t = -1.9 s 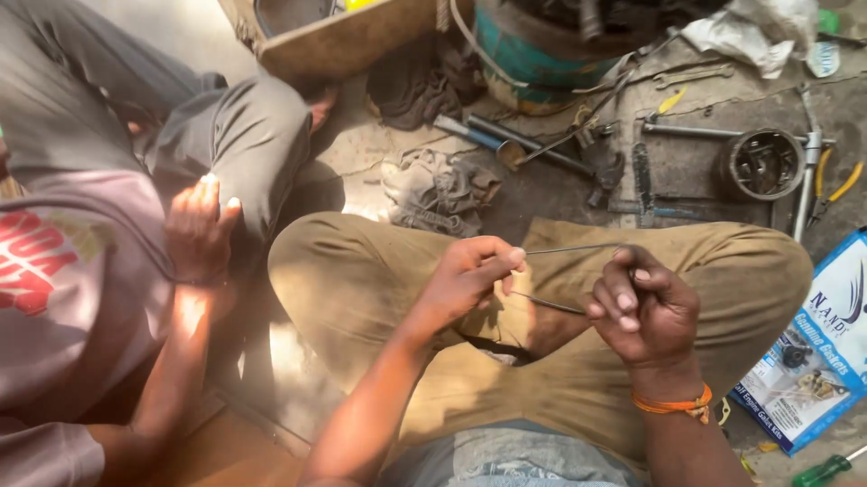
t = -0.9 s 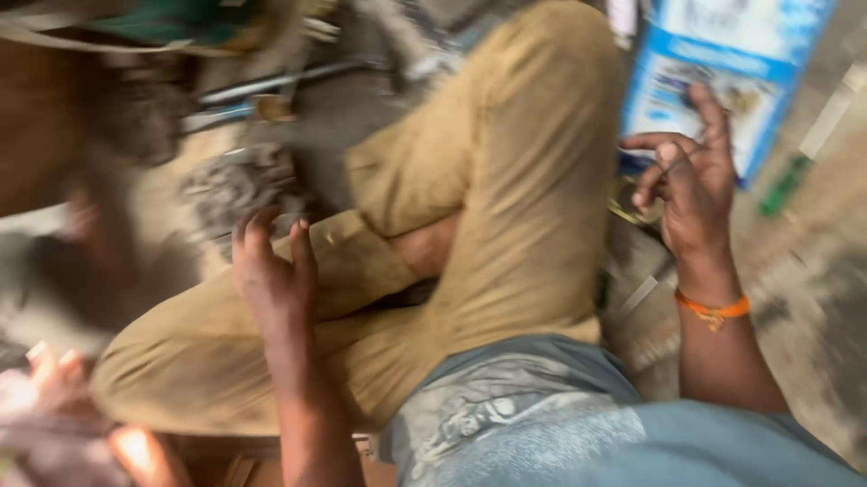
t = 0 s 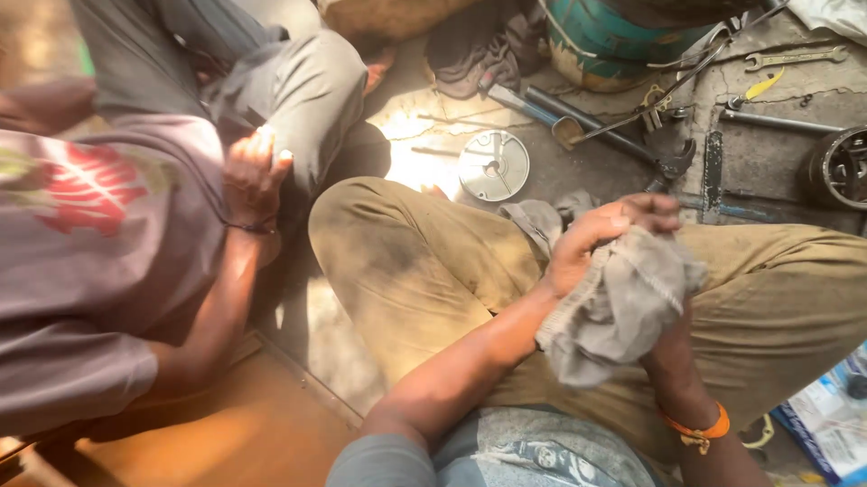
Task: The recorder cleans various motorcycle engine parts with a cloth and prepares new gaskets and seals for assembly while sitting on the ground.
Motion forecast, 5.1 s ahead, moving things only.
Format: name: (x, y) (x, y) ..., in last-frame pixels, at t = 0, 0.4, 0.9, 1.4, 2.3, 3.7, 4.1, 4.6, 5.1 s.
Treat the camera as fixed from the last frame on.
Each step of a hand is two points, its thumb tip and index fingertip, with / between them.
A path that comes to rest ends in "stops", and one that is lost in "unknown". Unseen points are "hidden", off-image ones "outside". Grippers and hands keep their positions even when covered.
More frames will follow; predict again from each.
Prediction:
thin black rubber O-ring: hidden hidden (612, 231) hidden hidden (610, 241) (604, 246) (623, 248) (646, 243)
grey cleaning cloth: (616, 298) (679, 207) (686, 161) stops
round metal engine cover: (493, 165) (493, 165) (520, 181) (524, 170) (578, 209) (602, 219) (601, 226) (613, 226) (621, 218)
left hand: (634, 229)/(666, 227) (538, 200)/(515, 189) (500, 165)/(498, 157) (500, 159)/(516, 147) (590, 191)/(618, 170) (598, 216)/(614, 190) (595, 208)/(618, 192) (591, 207)/(618, 198) (581, 210)/(613, 198)
right hand: (626, 285)/(652, 232) (749, 231)/(781, 198) (628, 226)/(604, 222) (736, 261)/(722, 257) (592, 183)/(588, 172) (625, 194)/(621, 175) (615, 198)/(618, 180) (642, 203)/(635, 190) (658, 219)/(654, 194)

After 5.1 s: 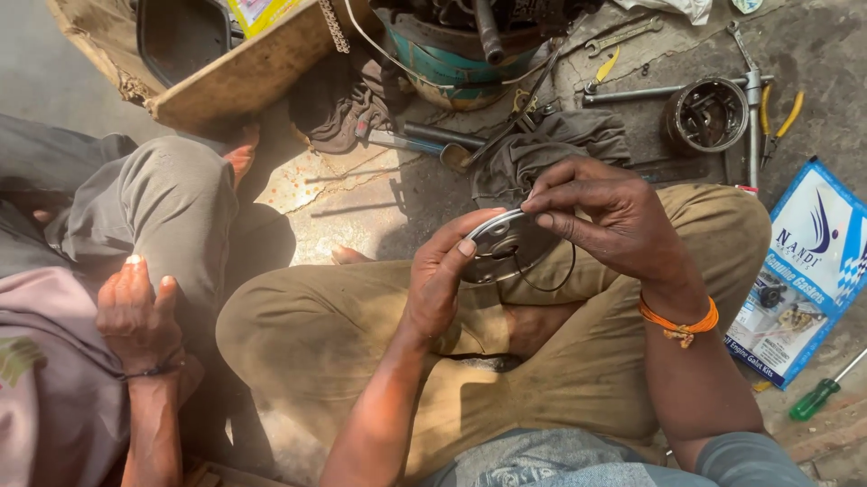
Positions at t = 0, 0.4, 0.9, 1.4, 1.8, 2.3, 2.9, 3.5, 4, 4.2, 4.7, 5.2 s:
thin black rubber O-ring: (539, 254) (524, 243) (466, 215) (458, 225) (455, 218) (451, 213) (450, 207) (464, 206) (463, 206) (464, 204) (459, 193) (459, 193)
round metal engine cover: (504, 246) (497, 237) (461, 212) (452, 207) (450, 198) (449, 201) (449, 200) (463, 203) (463, 203) (463, 201) (447, 192) (448, 193)
left hand: (469, 243)/(497, 217) (445, 231)/(465, 193) (403, 214)/(412, 175) (421, 214)/(397, 175) (423, 229)/(395, 167) (423, 231)/(397, 161) (420, 232)/(401, 167) (443, 238)/(438, 233) (426, 226)/(432, 173) (416, 217)/(422, 166) (391, 205)/(395, 165) (396, 204)/(396, 164)
right hand: (542, 228)/(529, 207) (541, 218)/(536, 195) (526, 231)/(525, 202) (501, 247)/(507, 196) (496, 239)/(508, 182) (490, 239)/(489, 226) (492, 238)/(494, 221) (472, 260)/(479, 244) (460, 268)/(460, 257) (464, 268)/(457, 258) (465, 259)/(458, 255) (470, 255)/(469, 249)

